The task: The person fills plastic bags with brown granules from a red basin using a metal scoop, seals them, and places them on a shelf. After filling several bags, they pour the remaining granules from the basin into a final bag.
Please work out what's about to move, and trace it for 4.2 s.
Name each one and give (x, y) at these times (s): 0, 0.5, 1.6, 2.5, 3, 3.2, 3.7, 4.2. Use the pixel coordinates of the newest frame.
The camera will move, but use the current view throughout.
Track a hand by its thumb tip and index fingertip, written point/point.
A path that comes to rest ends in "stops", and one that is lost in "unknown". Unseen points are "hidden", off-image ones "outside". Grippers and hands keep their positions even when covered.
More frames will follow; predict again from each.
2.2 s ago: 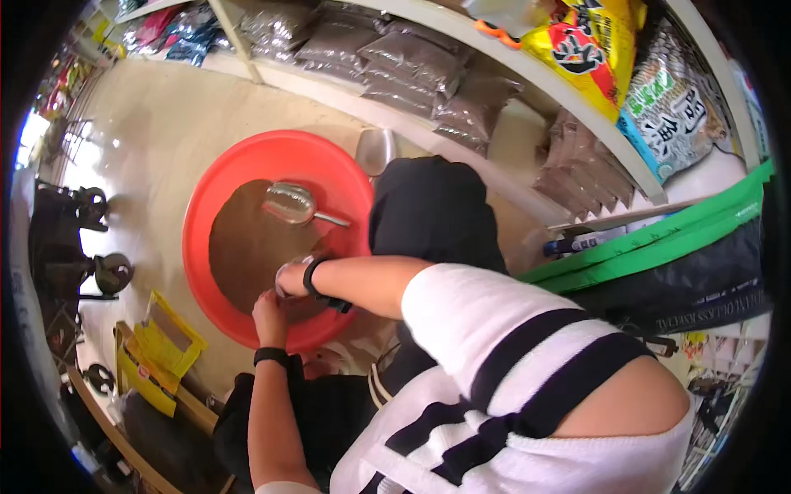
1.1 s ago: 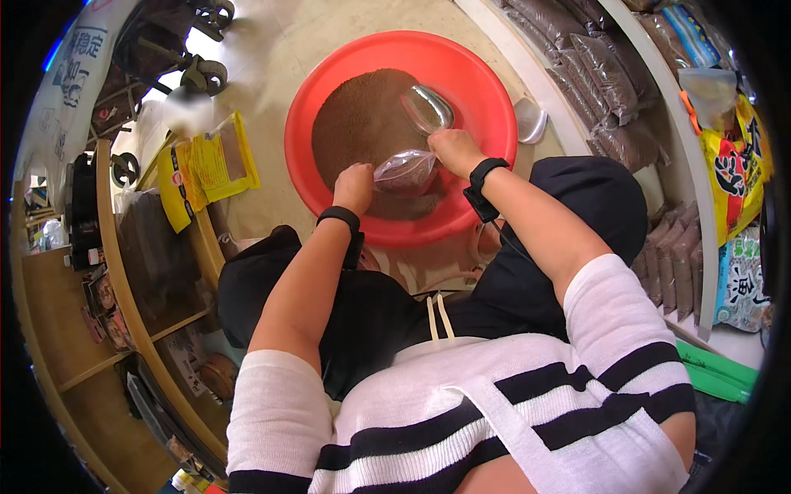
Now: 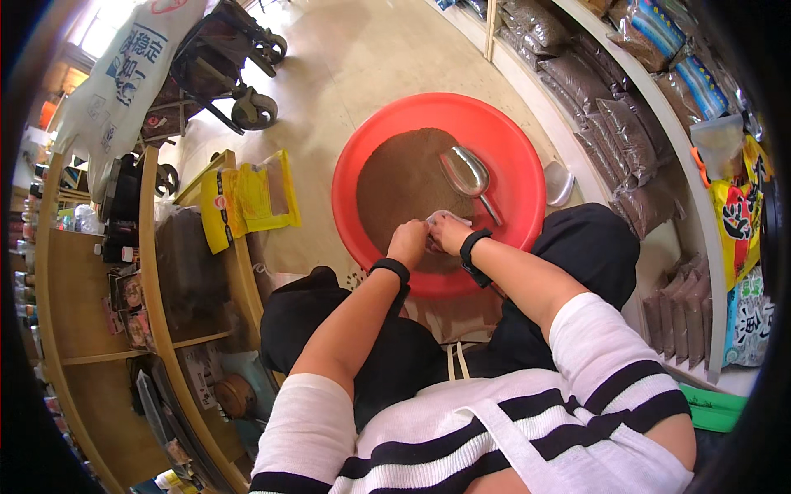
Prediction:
right hand: (437, 241)/(434, 233) (435, 213)/(436, 213) (480, 203)/(480, 206) (463, 215)/(461, 214) (455, 219)/(454, 219) (453, 226)/(449, 223) (461, 215)/(460, 214) (467, 219)/(472, 213)

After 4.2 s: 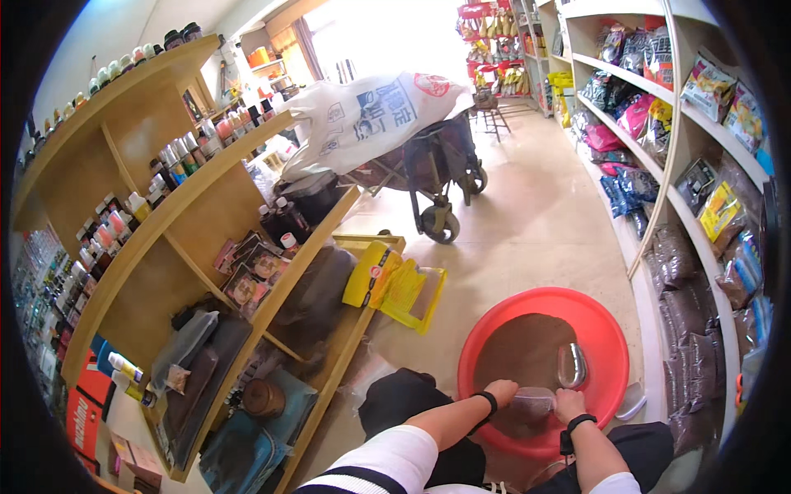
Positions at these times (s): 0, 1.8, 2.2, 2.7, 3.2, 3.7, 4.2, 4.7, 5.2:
clear zip bag filled with brown granules: (533, 405) (567, 333) (579, 328) (581, 319) (583, 322) (567, 300) (673, 397) (675, 408) (556, 322)
left hand: (509, 396)/(509, 394) (528, 307)/(549, 323) (542, 315)/(567, 323) (554, 322)/(566, 320) (570, 339)/(571, 324) (520, 333)/(527, 324) (539, 333)/(557, 321) (595, 339)/(607, 357) (536, 335)/(534, 317)
right hand: (554, 400)/(560, 397) (631, 301)/(610, 304) (647, 302)/(625, 295) (632, 322)/(600, 310) (623, 310)/(598, 305) (602, 299)/(583, 292) (704, 402)/(695, 390) (699, 409)/(689, 401) (682, 390)/(677, 387)

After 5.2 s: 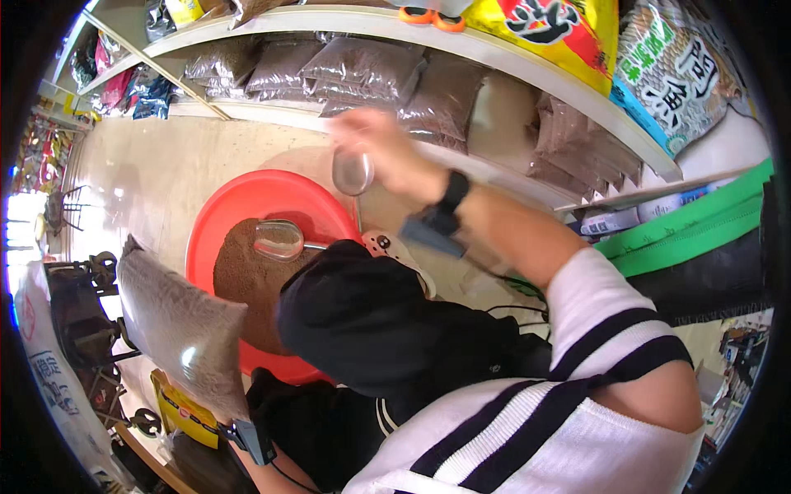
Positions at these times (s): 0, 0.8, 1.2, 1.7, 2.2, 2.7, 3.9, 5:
clear zip bag filled with brown granules: (183, 327) (234, 355) (226, 346) (236, 371) (229, 394) (214, 367) (228, 376) (291, 319)
sealed bag of brown granules: (442, 96) (438, 95) (457, 117) (270, 60) (271, 66) stops
sealed bag of brown granules: (435, 133) (435, 133) (435, 133) (435, 133) (435, 133) (445, 109) (260, 45) (266, 46)
left hand: (187, 379)/(180, 348) (209, 392)/(213, 372) (196, 386)/(211, 355) (224, 410)/(225, 386) (251, 428)/(211, 424) (244, 399)/(190, 401) (230, 421)/(218, 398) (216, 345)/(243, 303)
right hand: (339, 136)/(333, 139) (450, 82)/(464, 90) (489, 106)/(475, 109) (291, 41)/(285, 52) (300, 92)/(304, 88) (451, 97)/(456, 118) (286, 35)/(283, 42) (289, 238)/(270, 249)

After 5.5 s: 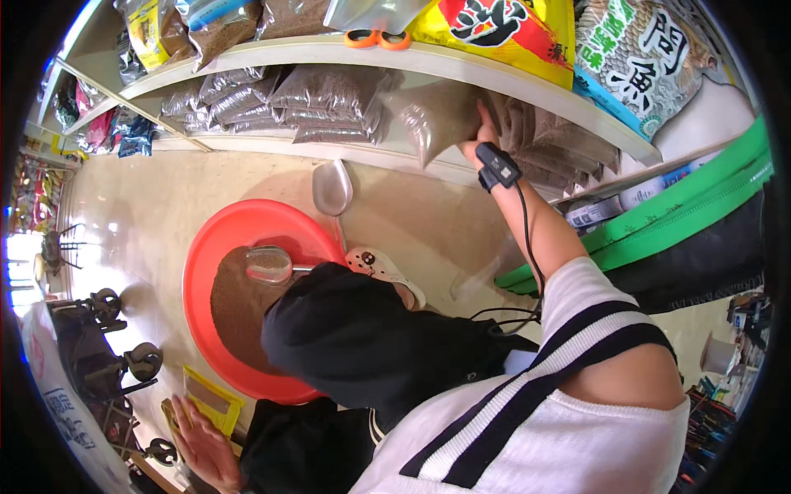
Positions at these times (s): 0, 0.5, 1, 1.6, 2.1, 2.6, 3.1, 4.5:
clear zip bag filled with brown granules: (435, 117) (457, 103) (463, 97) stops
stack of empty clear zip bags: (373, 14) (373, 14) (373, 14) (373, 14) outside outside (165, 44) (150, 419)
left hand: (177, 427)/(180, 391) (196, 434)/(184, 396) (199, 423)/(188, 389) (187, 379)/(186, 351) (213, 384)/(209, 364) (214, 401)/(206, 377) (198, 413)/(177, 380) (200, 458)/(169, 440)
right hand: (482, 98)/(467, 96) (461, 128)/(478, 113) (462, 102)/(465, 77) (397, 152)/(390, 149) outside outside (183, 132)/(206, 115) (196, 442)/(189, 435)

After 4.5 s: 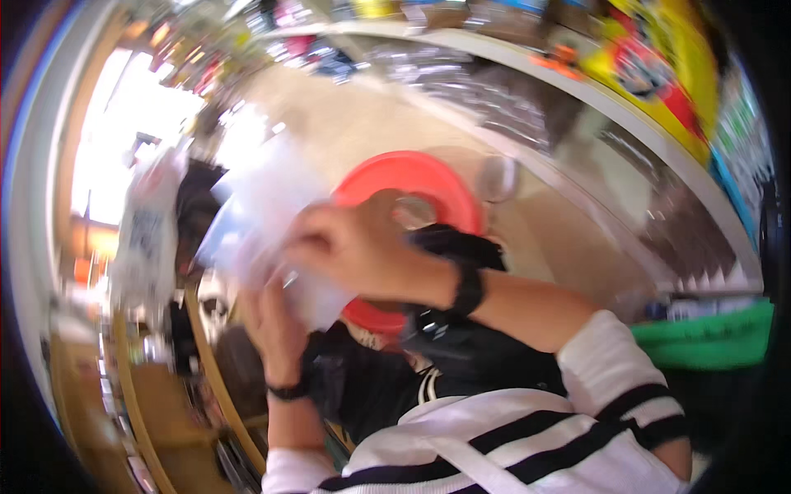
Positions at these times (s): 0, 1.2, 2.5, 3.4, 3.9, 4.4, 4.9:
stack of empty clear zip bags: (272, 228) (303, 241) (572, 9) (576, 14) stops
single clear zip bag: hidden hidden (319, 239) (333, 279) (343, 262) (334, 256) (368, 274)
left hand: (277, 283)/(266, 258) (284, 261)/(297, 254) (304, 256)/(312, 255) (325, 267)/(329, 275) (328, 266)/(332, 266) (320, 264)/(315, 256) (365, 289)/(364, 275)
right hand: (297, 257)/(295, 252) (287, 244)/(302, 244) (583, 27)/(578, 11) (313, 256)/(327, 271) (332, 267)/(345, 273) (328, 252)/(339, 258) (354, 225)/(340, 199)

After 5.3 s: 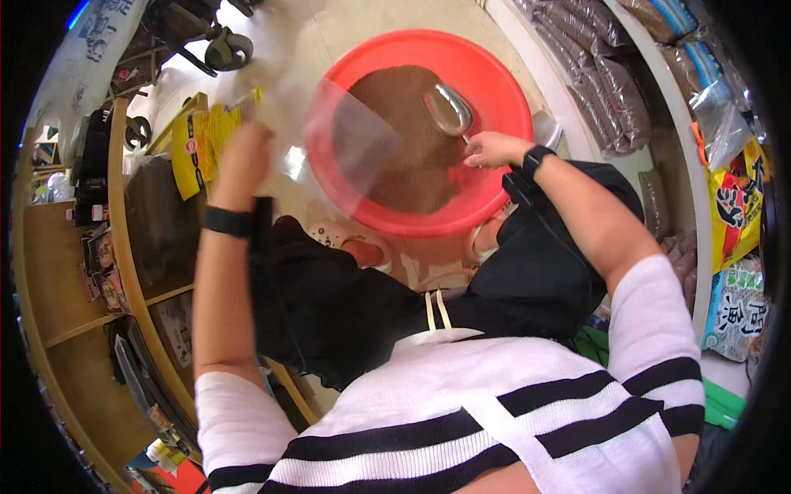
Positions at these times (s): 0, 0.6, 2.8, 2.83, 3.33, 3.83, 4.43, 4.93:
metal scoop: (447, 110) (445, 105) (398, 126) (396, 125) (428, 91) (389, 142) (401, 176) (400, 113)
single clear zip bag: (328, 142) (306, 107) (372, 122) (370, 122) (374, 125) (341, 102) (362, 115) (379, 116)
left hand: (267, 143)/(270, 140) (291, 137)/(293, 133) (378, 153)/(379, 135) (379, 152)/(380, 134) (361, 128)/(360, 112) (325, 112)/(319, 95) (353, 128)/(346, 105) (378, 147)/(370, 115)
right hand: (470, 161)/(474, 156) (459, 138)/(471, 141) (441, 137)/(444, 142) (439, 135)/(443, 140) (487, 99)/(484, 97) (430, 155)/(422, 136) (446, 189)/(444, 189) (468, 113)/(466, 116)

